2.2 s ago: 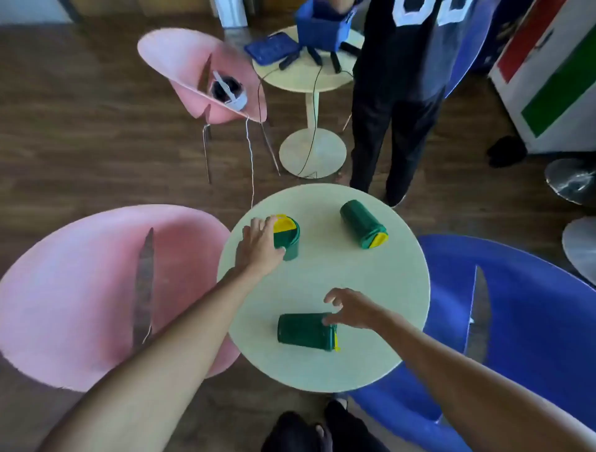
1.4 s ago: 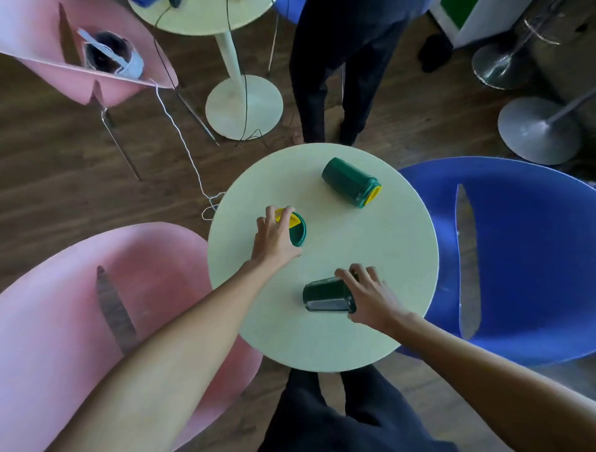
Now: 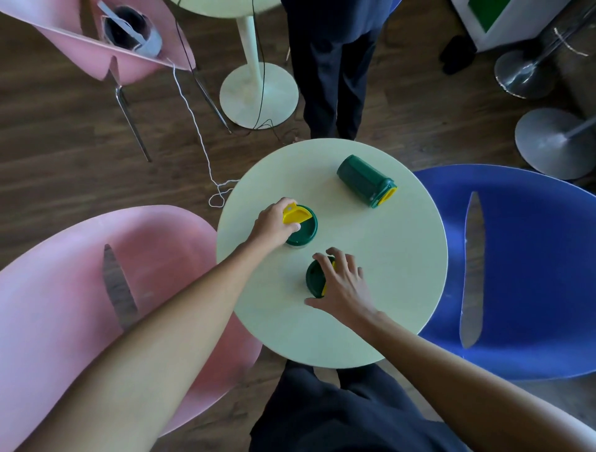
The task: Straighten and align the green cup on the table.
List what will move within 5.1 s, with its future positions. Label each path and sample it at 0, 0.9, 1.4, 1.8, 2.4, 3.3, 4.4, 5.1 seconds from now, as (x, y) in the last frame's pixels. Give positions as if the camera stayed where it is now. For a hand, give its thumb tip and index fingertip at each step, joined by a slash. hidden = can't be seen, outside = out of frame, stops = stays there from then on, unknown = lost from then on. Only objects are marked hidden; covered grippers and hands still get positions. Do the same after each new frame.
green cup with yellow lid flap: (319, 277) (324, 268) (325, 257) stops
green cup with yellow lid flap: (366, 181) (366, 181) (366, 181) (366, 181) (366, 181) (358, 178) (348, 191) (335, 210)
right hand: (308, 303)/(316, 256) (325, 263)/(337, 258) (326, 251)/(340, 251) (328, 253)/(342, 253) (362, 224)/(363, 221) (364, 209)/(370, 168) (353, 191)/(351, 169) (339, 213)/(323, 192)

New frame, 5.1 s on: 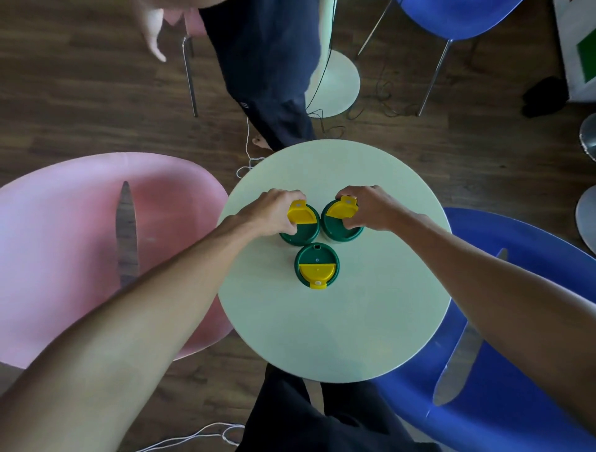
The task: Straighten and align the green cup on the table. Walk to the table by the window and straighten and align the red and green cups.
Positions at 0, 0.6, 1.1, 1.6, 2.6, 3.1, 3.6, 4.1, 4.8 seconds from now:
green cup with yellow lid flap: (341, 220) (339, 224) (342, 228) (352, 239) hidden hidden hidden hidden hidden
left hand: (294, 229)/(303, 202) (291, 230)/(299, 201) (293, 225)/(296, 197) (337, 217)/(344, 209) outside unknown
right hand: (344, 224)/(337, 197) (343, 228)/(338, 202) (344, 228)/(345, 201) (404, 232)/(406, 218) unknown

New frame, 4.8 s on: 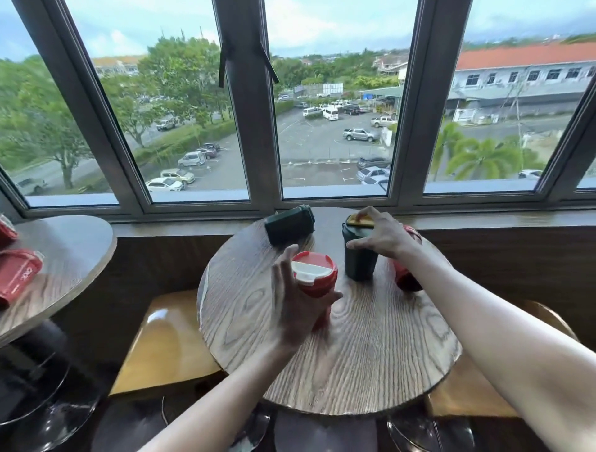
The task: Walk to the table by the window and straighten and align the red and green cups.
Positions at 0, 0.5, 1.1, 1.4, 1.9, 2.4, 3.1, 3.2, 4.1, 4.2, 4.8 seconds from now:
red cup with white lid flap: (314, 284) (313, 285) (313, 284) (304, 278) (294, 274) stops
green cup with yellow lid flap: (360, 250) (361, 246) (353, 247) (330, 245) (301, 234) (302, 234) (300, 233) (300, 233) (301, 239) (301, 239) (300, 234)
green cup with yellow lid flap: (290, 226) (290, 226) (290, 226) (290, 226) (290, 226) (290, 226) (290, 226) (290, 226) (291, 217) (290, 215) (338, 215)
left hand: (342, 298)/(296, 247) (322, 321)/(308, 286) (324, 315)/(307, 281) (311, 310)/(299, 275) (308, 303)/(289, 269) (311, 304)/(290, 270) (299, 316)/(286, 278) (275, 300)/(274, 273) (297, 228)/(300, 218) stops
right hand: (347, 246)/(356, 221) (363, 231)/(361, 215) (353, 227)/(351, 218) (329, 226)/(327, 216) (301, 225)/(299, 216) (302, 226)/(297, 218) (299, 221)/(297, 222) (307, 208)/(302, 219) (308, 233)/(296, 207) (306, 231)/(296, 207) (340, 219)/(332, 190)

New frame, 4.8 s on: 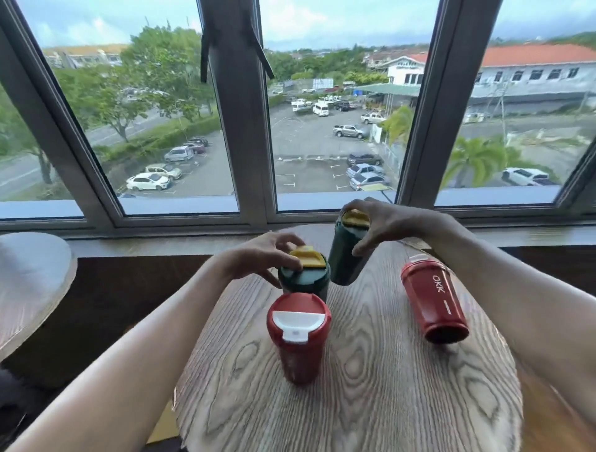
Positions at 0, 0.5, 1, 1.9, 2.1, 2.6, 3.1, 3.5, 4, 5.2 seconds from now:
green cup with yellow lid flap: (351, 248) (353, 284) (354, 292) (359, 292) (360, 293) (359, 293) (359, 294) (360, 276) stops
red cup with white lid flap: (433, 298) (433, 298) (433, 298) (433, 298) (433, 298) (436, 302) (423, 338) (375, 349) (364, 344) (364, 339)
left hand: (301, 269)/(307, 251) (302, 268)/(307, 253) (300, 269)/(306, 252) (307, 268)/(311, 253) (338, 251)/(337, 237) (364, 271)/(368, 250) (359, 274)/(356, 249) (356, 274)/(353, 250) (356, 273)/(353, 251) (311, 260)/(308, 243)
right hand: (354, 254)/(342, 214) (356, 290)/(336, 244) (354, 304)/(339, 251) (346, 275)/(345, 244) (395, 246)/(405, 238) (410, 287)/(431, 284) (404, 358)/(422, 304) (357, 379)/(379, 310) (347, 377)/(375, 304) (360, 263)/(359, 261)

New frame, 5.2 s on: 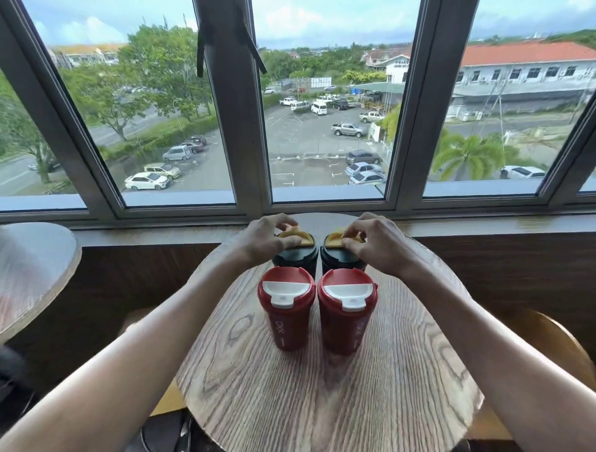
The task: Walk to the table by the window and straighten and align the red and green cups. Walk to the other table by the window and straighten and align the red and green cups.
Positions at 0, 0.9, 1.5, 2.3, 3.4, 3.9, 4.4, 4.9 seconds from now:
left hand: (299, 238)/(297, 224) outside outside outside outside outside outside outside
right hand: (344, 240)/(343, 239) outside outside outside outside outside outside outside

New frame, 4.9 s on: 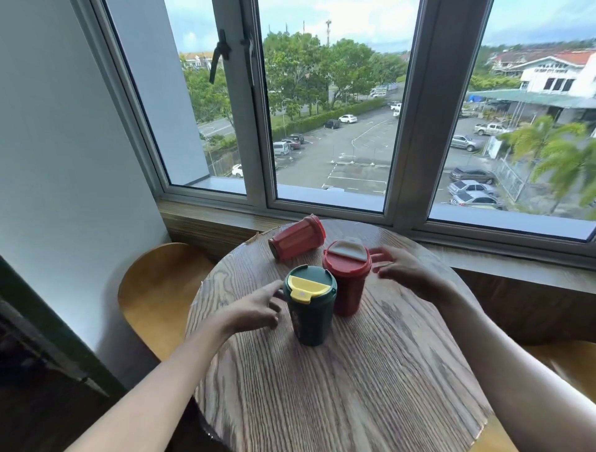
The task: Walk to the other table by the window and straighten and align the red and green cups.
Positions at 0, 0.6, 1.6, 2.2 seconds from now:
red cup with white lid flap: (297, 239) (303, 237) (300, 246) (300, 251)
left hand: (276, 325)/(296, 295) (316, 247)/(300, 222) (284, 236)/(292, 214) (300, 245)/(310, 230)
right hand: (378, 278)/(362, 257) (350, 261)/(336, 249) (351, 263)/(336, 251) (350, 262)/(345, 252)

